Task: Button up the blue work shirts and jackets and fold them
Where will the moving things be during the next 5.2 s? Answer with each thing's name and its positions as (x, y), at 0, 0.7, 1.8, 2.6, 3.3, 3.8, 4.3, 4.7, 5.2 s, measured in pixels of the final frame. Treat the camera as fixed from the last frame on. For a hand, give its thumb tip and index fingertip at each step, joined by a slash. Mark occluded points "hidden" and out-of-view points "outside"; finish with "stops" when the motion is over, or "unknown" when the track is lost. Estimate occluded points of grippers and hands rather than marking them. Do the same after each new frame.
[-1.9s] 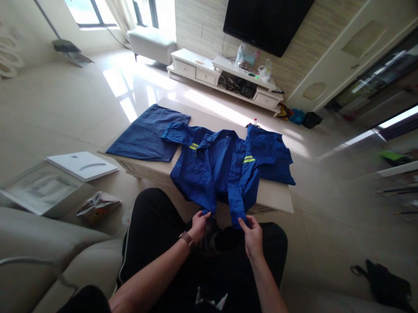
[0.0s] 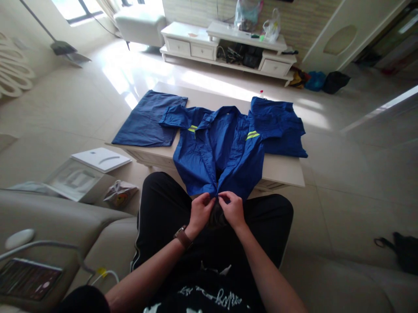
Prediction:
left hand: (217, 198)/(212, 205) (215, 199)/(216, 205) (214, 196)/(209, 200) (214, 197)/(210, 198) (213, 199)/(215, 198) (214, 198)/(215, 196) (212, 196)/(214, 192) stops

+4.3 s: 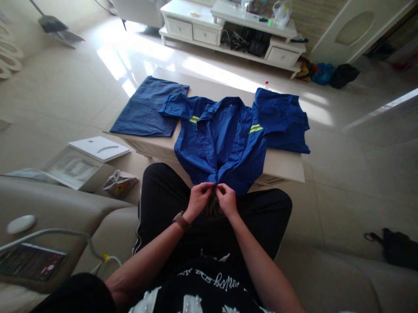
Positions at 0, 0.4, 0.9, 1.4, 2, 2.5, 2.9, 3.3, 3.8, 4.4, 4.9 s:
left hand: (213, 188)/(214, 185) (214, 188)/(213, 185) (215, 189)/(213, 186) (218, 189)/(211, 185) (211, 187)/(208, 186) (201, 191)/(195, 187) (215, 177)/(212, 174) (216, 174)/(215, 175) (220, 172)/(217, 171) (218, 174)/(216, 171) (215, 171)/(216, 171)
right hand: (216, 188)/(214, 189) (217, 188)/(215, 189) (215, 189)/(216, 190) (218, 187)/(216, 191) (215, 193)/(218, 197) (220, 180)/(223, 185) (227, 179)/(229, 182) (227, 183)/(229, 183) (219, 176)/(218, 177) (227, 177)/(227, 178) (222, 181)/(224, 181)

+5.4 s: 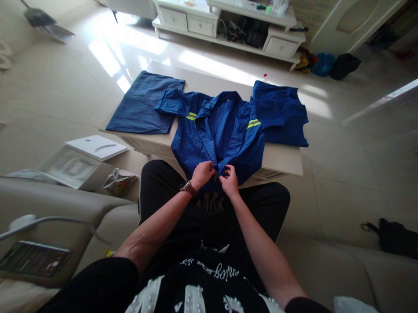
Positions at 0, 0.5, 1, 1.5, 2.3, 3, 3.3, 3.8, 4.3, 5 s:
left hand: (212, 170)/(214, 168) (213, 167)/(211, 164) (217, 155)/(215, 157) (211, 159)/(215, 156) (220, 174)/(218, 173) (221, 172)/(222, 172) stops
right hand: (220, 177)/(223, 167) (223, 174)/(228, 170) (224, 175)/(230, 172) (226, 175)/(225, 172) (227, 174)/(228, 173) (227, 175)/(224, 173) stops

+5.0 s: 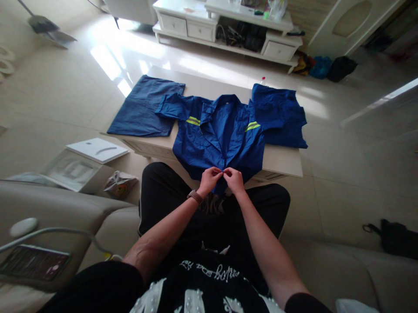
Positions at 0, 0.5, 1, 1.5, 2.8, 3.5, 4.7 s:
left hand: (223, 173)/(222, 174) (219, 173)/(219, 175) (216, 171)/(215, 169) (213, 160)/(214, 161) (236, 153)/(234, 153) (230, 159)/(234, 154) (229, 155)/(230, 155)
right hand: (224, 173)/(222, 174) (225, 172)/(224, 173) (229, 166)/(235, 164) (236, 153)/(237, 148) (237, 151)/(237, 152) (236, 156)/(236, 155) (233, 155)/(233, 154)

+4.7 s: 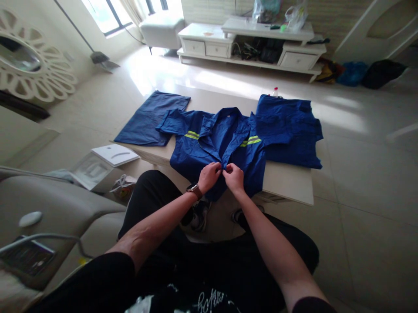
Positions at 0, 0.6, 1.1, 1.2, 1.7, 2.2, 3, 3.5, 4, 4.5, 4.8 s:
left hand: (220, 171)/(222, 171) (218, 171)/(221, 170) (218, 171)/(220, 170) (218, 170)/(220, 170) (222, 166)/(218, 169) (223, 172)/(223, 169) (210, 160)/(209, 158) (222, 154)/(218, 153) (222, 153)/(222, 153) (220, 148)/(218, 144) (219, 149)/(222, 146)
right hand: (224, 170)/(224, 170) (225, 169)/(222, 167) (222, 170)/(221, 170) (222, 169)/(220, 170) (222, 168)/(220, 171) (225, 167)/(225, 169) (229, 165)/(230, 161) (231, 157)/(232, 153) (228, 150)/(230, 150) (226, 144)/(225, 145) (225, 147)/(227, 147)

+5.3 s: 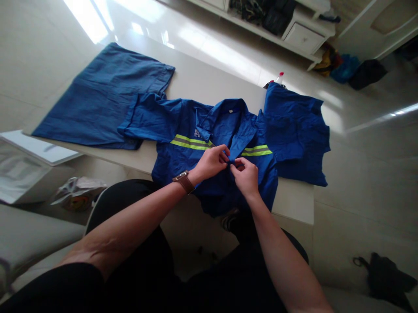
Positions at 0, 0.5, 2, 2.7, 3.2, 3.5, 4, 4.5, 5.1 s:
left hand: (226, 166)/(230, 158) (224, 164)/(231, 157) (228, 160)/(224, 152) (225, 160)/(219, 151) (224, 161)/(222, 155) (219, 166)/(222, 164) (222, 165)/(227, 165) (224, 164)/(228, 165) (224, 162)/(226, 163)

